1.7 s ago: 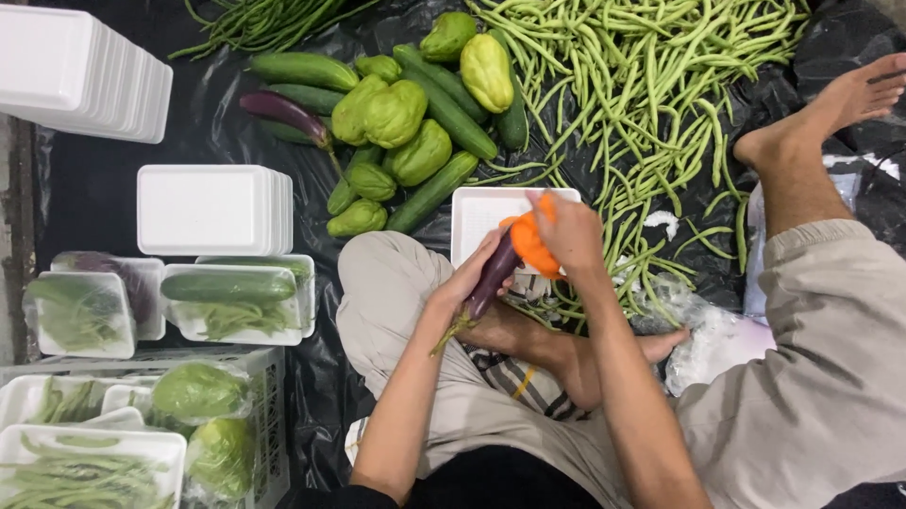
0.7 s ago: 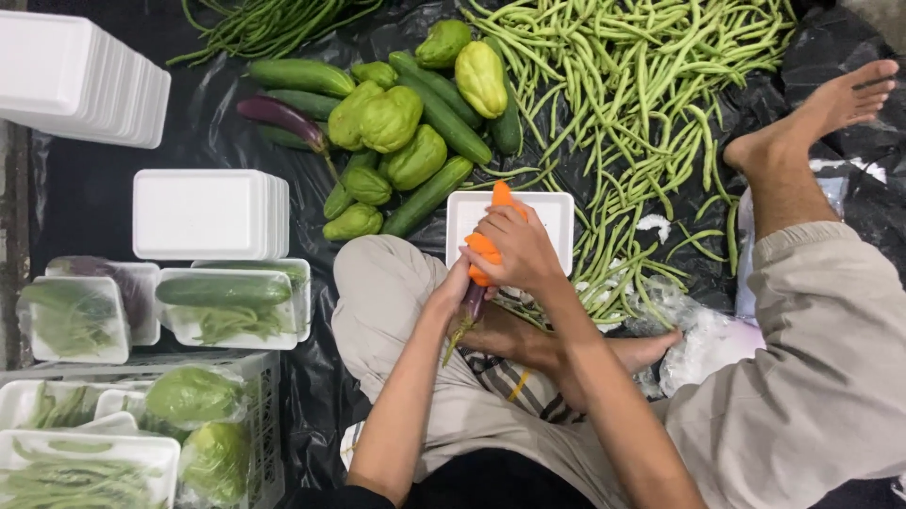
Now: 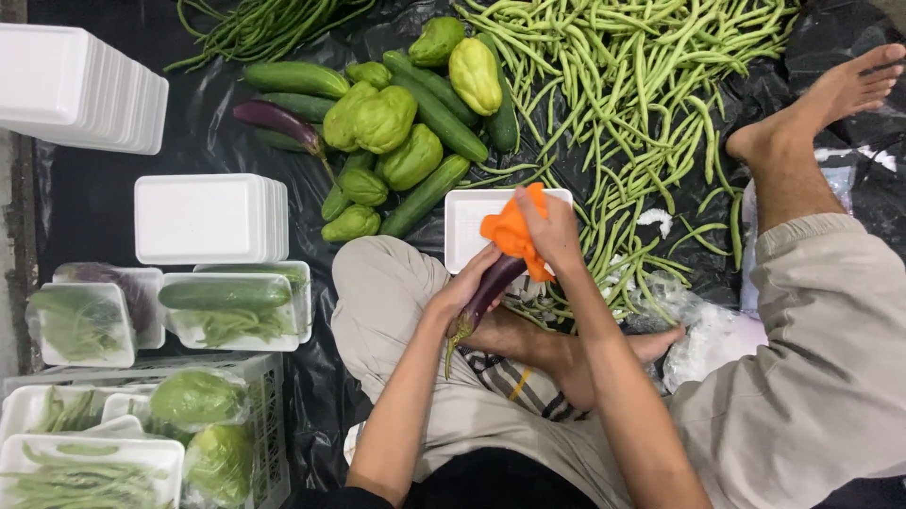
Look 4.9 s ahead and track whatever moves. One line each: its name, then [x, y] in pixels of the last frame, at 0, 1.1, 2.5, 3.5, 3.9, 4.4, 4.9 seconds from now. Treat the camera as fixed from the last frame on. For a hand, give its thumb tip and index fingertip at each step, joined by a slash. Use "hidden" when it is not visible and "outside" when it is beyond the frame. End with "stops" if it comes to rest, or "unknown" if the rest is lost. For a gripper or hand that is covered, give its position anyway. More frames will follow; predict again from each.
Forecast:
long purple eggplant: [497, 276] [485, 278] [478, 256] [478, 258] [473, 257] [481, 261] [480, 260]
orange cloth: [518, 230] [516, 222] [480, 252] [487, 243] [478, 265] [498, 237] [482, 263]
left hand: [498, 248]/[506, 241] [479, 237]/[500, 242] [458, 225]/[490, 242] [467, 227]/[499, 243] [449, 223]/[485, 239] [469, 230]/[501, 252] [465, 230]/[490, 237]
right hand: [519, 190]/[528, 233] [520, 193]/[532, 221] [472, 240]/[492, 228] [484, 239]/[505, 213] [470, 262]/[482, 223] [490, 225]/[512, 210] [479, 258]/[484, 233]

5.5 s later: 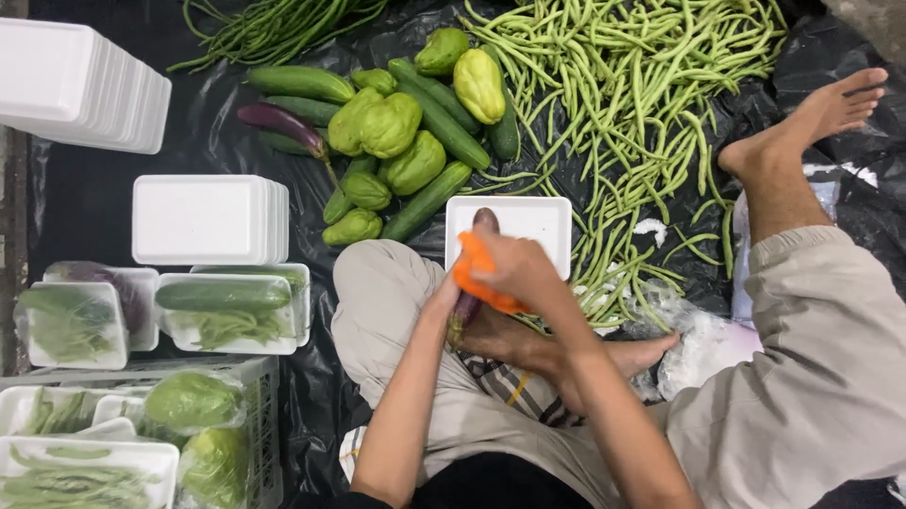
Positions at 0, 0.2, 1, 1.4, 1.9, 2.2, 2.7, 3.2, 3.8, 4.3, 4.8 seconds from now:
long purple eggplant: [473, 269] [478, 270] [478, 268] [477, 266] [479, 271] [484, 269] [487, 266] [483, 276] [492, 282] [477, 281] [488, 244]
orange cloth: [480, 271] [485, 273] [492, 266] [486, 282] [496, 246] [481, 269] [492, 255] [493, 267] [506, 253] [521, 279] [547, 251]
left hand: [476, 243]/[498, 257] [471, 239]/[496, 250] [469, 234]/[494, 242] [460, 238]/[477, 241] [465, 233]/[497, 248] [471, 244]/[488, 248] [480, 249]/[502, 251] [474, 247]/[501, 272] [487, 265]/[499, 256] [467, 264]/[468, 248] [478, 248]/[459, 226]
right hand: [475, 266]/[481, 224] [482, 268]/[482, 236] [485, 262]/[497, 237] [473, 278]/[483, 243] [488, 246]/[508, 221] [481, 264]/[489, 238] [489, 249]/[504, 230] [489, 269]/[494, 237] [501, 242]/[511, 219] [522, 289]/[508, 285] [547, 313]/[510, 227]

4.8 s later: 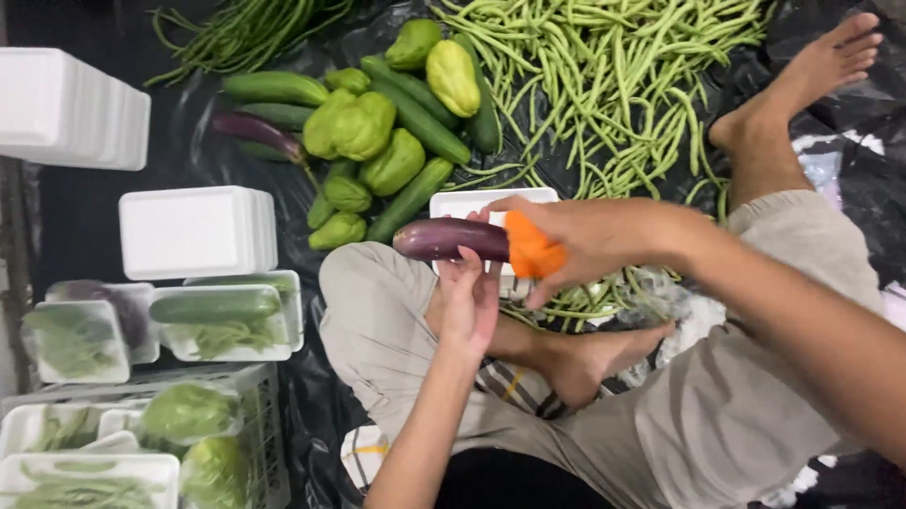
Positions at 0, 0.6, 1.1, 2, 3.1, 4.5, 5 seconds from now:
long purple eggplant: [474, 239] [534, 280] [477, 241] [466, 259] [461, 255] stops
orange cloth: [532, 245] [589, 202] [570, 198] [481, 209] [484, 216] [483, 207] [483, 209]
left hand: [465, 243]/[449, 221] [512, 310]/[504, 283] [481, 258]/[473, 248] [453, 230]/[471, 251] [449, 222]/[473, 252] [441, 222]/[473, 247] [450, 227]/[464, 237]
right hand: [532, 309]/[495, 221] [585, 242]/[564, 208] [543, 194]/[566, 153] [474, 232]/[484, 197] [478, 235]/[486, 202] [480, 224]/[482, 194] [483, 223]/[482, 198]

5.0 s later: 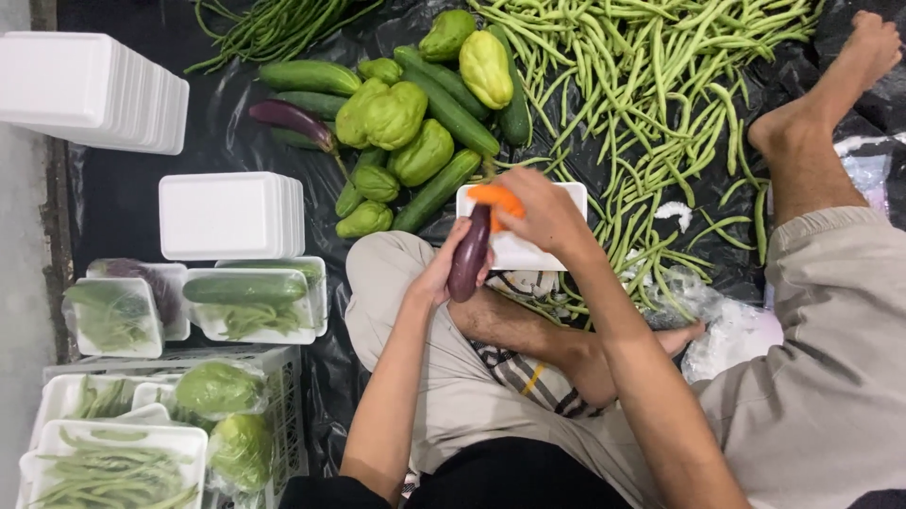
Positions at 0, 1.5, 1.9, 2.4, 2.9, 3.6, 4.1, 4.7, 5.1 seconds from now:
orange cloth: [497, 201] [494, 200] [498, 240] [481, 229] [486, 212] [502, 174] [482, 230] [498, 216] [493, 223]
right hand: [497, 215]/[496, 189] [495, 215]/[498, 189] [491, 226]/[486, 209] [465, 243]/[470, 223] [485, 223]/[483, 194] [498, 208]/[495, 180] [477, 244]/[469, 203] [457, 245]/[460, 216] [489, 198]/[486, 184]

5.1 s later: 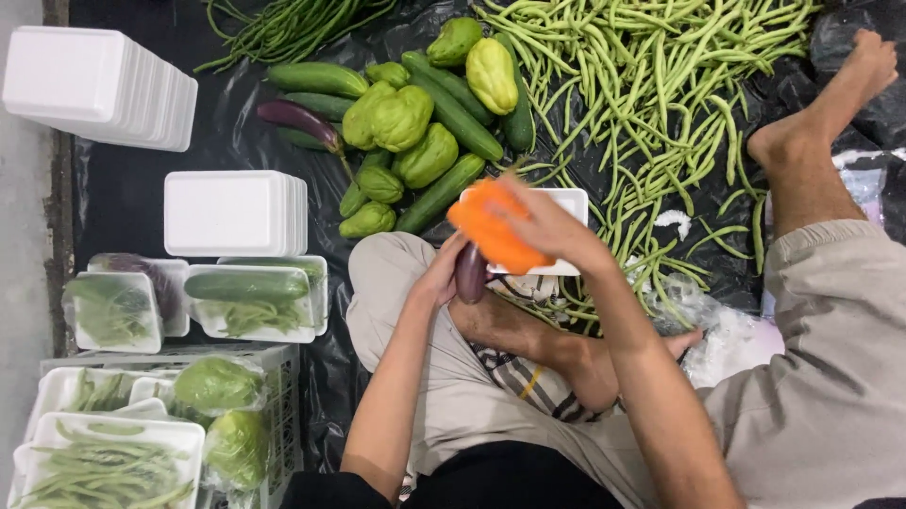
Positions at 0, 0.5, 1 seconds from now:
orange cloth: [495, 226] [477, 249] [520, 214]
right hand: [492, 201]/[489, 188] [475, 258]/[471, 230] [510, 205]/[520, 185]

